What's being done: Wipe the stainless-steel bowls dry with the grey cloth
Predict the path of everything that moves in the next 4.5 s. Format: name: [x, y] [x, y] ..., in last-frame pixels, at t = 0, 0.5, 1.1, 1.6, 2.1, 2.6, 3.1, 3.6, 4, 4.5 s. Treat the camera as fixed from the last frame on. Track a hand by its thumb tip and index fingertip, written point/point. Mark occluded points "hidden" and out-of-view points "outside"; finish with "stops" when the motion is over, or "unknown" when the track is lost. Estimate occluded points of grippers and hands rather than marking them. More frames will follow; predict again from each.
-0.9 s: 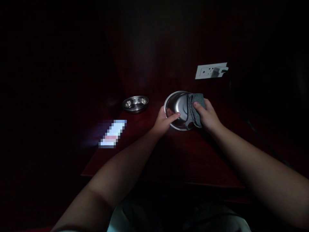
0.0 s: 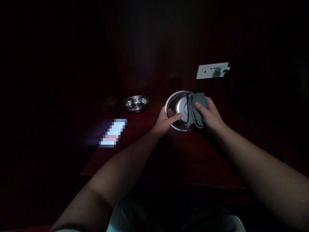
left hand: [182, 115]/[175, 107] [180, 112]/[174, 107] [177, 110]/[173, 108] [176, 110]/[172, 106] [177, 111]/[172, 106] [178, 112]/[172, 107] [182, 116]/[174, 109] [176, 111]/[172, 106] [174, 111]/[172, 106] [178, 116]/[174, 108]

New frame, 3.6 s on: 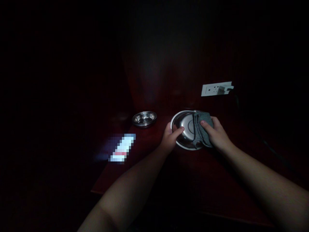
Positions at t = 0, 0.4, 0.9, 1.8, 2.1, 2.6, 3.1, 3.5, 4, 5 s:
grey cloth: [203, 129] [203, 130] [207, 126] [202, 131] [201, 131] [200, 131] [199, 132] stops
right hand: [200, 122]/[203, 119] [201, 122]/[204, 118] [206, 119]/[208, 116] [199, 123]/[202, 119] [198, 124]/[202, 119] [197, 125]/[202, 118] [196, 126]/[202, 118] [195, 126]/[201, 118] [195, 127]/[201, 118] [196, 126]/[198, 120]

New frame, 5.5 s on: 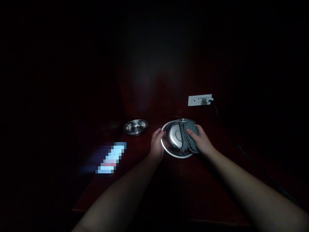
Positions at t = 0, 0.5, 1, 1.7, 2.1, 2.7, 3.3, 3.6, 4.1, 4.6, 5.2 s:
left hand: [162, 131]/[163, 129] [170, 135]/[168, 131] [169, 133]/[169, 132] [164, 133]/[169, 128] [172, 137]/[171, 133] [167, 134]/[170, 131] [174, 140]/[172, 132] [172, 138]/[171, 131] [170, 136]/[170, 132] [179, 143]/[174, 133] [178, 140]/[172, 131]
right hand: [186, 129]/[189, 127] [187, 130]/[188, 129] [185, 132]/[186, 129] [189, 128]/[188, 127] [188, 129]/[186, 126] [184, 135]/[183, 128] [188, 129]/[191, 126] [187, 130]/[191, 129] [185, 133]/[189, 128] [191, 127]/[193, 127] [189, 130]/[193, 129]

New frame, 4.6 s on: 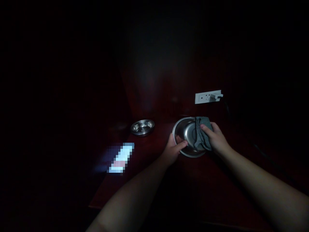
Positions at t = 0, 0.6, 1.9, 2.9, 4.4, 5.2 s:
left hand: [189, 142]/[183, 132] [187, 139]/[181, 130] [181, 135]/[177, 133] [192, 142]/[172, 128] [185, 140]/[180, 132] [180, 135]/[177, 130]
right hand: [200, 125]/[202, 125] [198, 128]/[203, 127] [196, 130]/[200, 124] [195, 132]/[201, 121] [204, 123]/[206, 123] [201, 126]/[203, 124]

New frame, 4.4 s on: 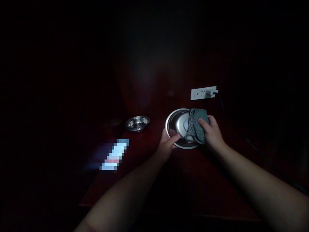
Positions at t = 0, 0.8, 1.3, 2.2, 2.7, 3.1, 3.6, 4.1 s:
stainless-steel bowl: [182, 128] [181, 132] [181, 133] [179, 132] [178, 133] [179, 133] stops
grey cloth: [197, 126] [195, 130] [195, 130] [192, 132] stops
left hand: [180, 137]/[175, 129] [174, 132]/[172, 127] stops
right hand: [198, 120]/[201, 120] [196, 123]/[198, 121] [195, 123]/[198, 122] [192, 126]/[193, 123] stops

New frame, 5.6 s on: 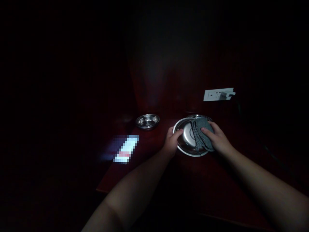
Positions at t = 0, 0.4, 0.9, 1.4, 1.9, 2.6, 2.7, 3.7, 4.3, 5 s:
left hand: [182, 130]/[179, 127] [189, 137]/[184, 129] [185, 133]/[181, 128] [183, 132]/[180, 127] stops

